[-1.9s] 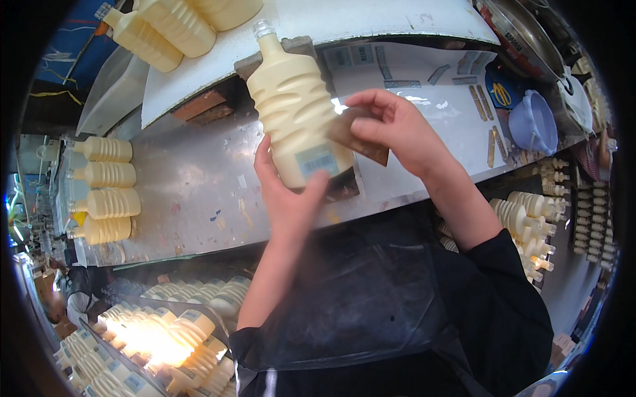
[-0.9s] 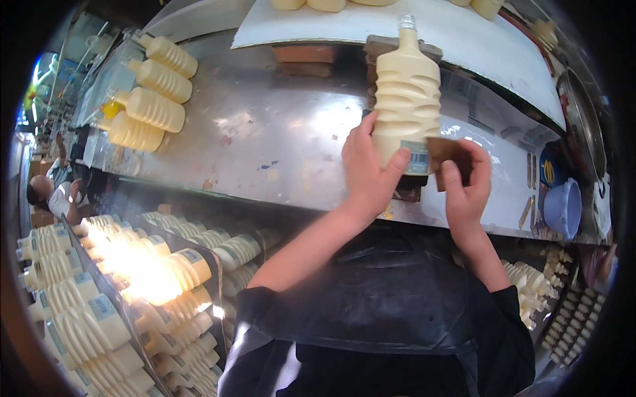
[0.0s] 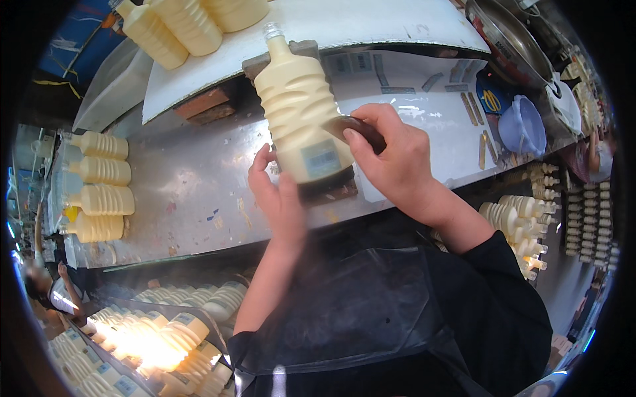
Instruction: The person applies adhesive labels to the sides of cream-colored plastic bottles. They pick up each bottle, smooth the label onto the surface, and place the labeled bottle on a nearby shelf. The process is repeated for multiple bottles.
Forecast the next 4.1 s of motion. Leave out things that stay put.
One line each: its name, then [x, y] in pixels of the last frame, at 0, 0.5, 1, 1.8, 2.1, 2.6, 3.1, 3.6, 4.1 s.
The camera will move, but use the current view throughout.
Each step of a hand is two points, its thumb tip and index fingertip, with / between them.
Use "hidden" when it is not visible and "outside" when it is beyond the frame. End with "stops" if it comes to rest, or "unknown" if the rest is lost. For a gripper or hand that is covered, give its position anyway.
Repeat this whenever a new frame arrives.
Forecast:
brown flat squeegee card: [353, 132] [335, 160] [307, 162] [415, 146] [424, 211] [425, 196] [406, 166] [362, 109] [350, 90]
narrow blue-green label strip: [399, 90] [399, 90] [399, 90] [399, 97] [406, 153] [415, 161] [417, 181] [369, 136] [284, 74]
left hand: [286, 168]/[267, 146] [291, 152]/[266, 136] [267, 152]/[261, 136] [274, 156]/[260, 137] [271, 154]/[262, 137] [296, 146]/[281, 128] [289, 141]/[267, 123] [288, 121]/[256, 101] [267, 86]/[264, 86]
right hand: [345, 138]/[349, 124] [345, 155]/[350, 134] [317, 169]/[317, 158] [417, 124]/[413, 104] [427, 187]/[423, 160] [422, 201]/[423, 174] [431, 196]/[430, 191] [338, 70]/[321, 69] [338, 78]/[314, 76]

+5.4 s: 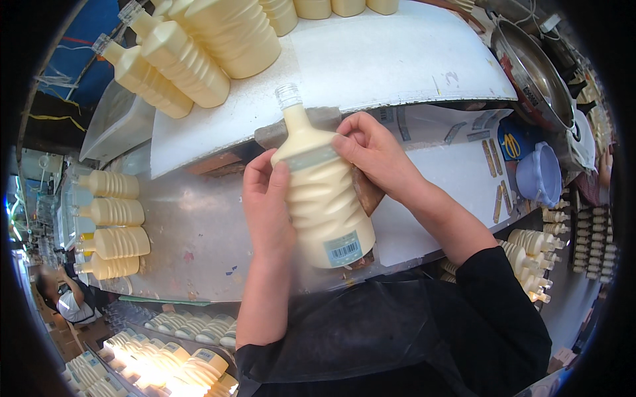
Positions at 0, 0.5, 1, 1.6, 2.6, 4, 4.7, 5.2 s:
brown flat squeegee card: [369, 193] [373, 191] [374, 192] [389, 181] [376, 201] [425, 244] [428, 252] [429, 261]
left hand: [281, 165]/[276, 152] [270, 166]/[276, 151] [287, 164]/[282, 151] [275, 173]/[282, 154] [282, 186]/[277, 162] [262, 200]/[261, 181] [260, 204]/[262, 185] [260, 207]/[261, 189]
right hand: [332, 139]/[338, 136] [336, 138]/[336, 136] [334, 143]/[339, 135] [355, 129]/[347, 133] [347, 148]/[338, 136] [351, 276]/[375, 274] [357, 295]/[380, 291] [357, 306]/[383, 301]

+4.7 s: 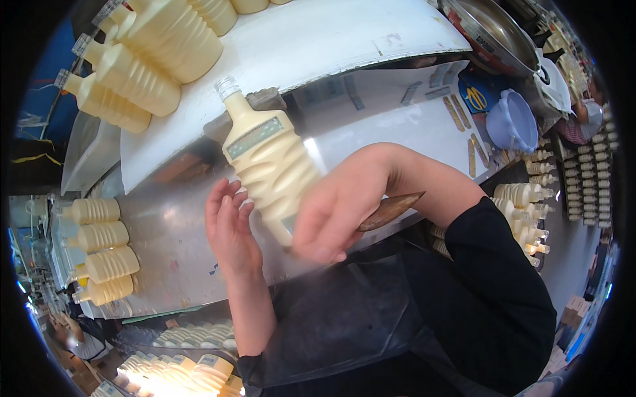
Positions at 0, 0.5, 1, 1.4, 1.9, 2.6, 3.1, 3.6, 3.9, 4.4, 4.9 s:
brown flat squeegee card: [388, 210] [391, 220] [391, 218] [391, 213] [388, 216] [389, 214] [339, 166] [332, 168] [334, 163] [347, 168] [347, 168]
narrow blue-green label strip: [254, 138] [254, 138] [254, 138] [254, 138] [254, 138] [254, 138] [254, 138] [262, 140] [263, 140] [274, 137] [274, 137]
right hand: [319, 266]/[345, 259] [322, 278]/[351, 270] [325, 274]/[350, 265] [320, 263]/[345, 257] [311, 264]/[339, 260] [319, 263]/[318, 277] [288, 119]/[287, 109] [284, 125]/[293, 115] [287, 113]/[290, 112] [301, 132]/[295, 125] [302, 133]/[295, 124]

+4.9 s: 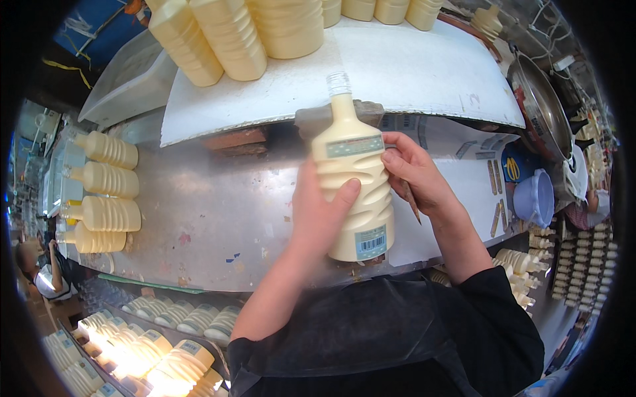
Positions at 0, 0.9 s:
brown flat squeegee card: [410, 199] [396, 191]
left hand: [356, 181]/[328, 153] [321, 145]/[314, 137]
right hand: [383, 154]/[372, 141] [367, 139]/[366, 135]

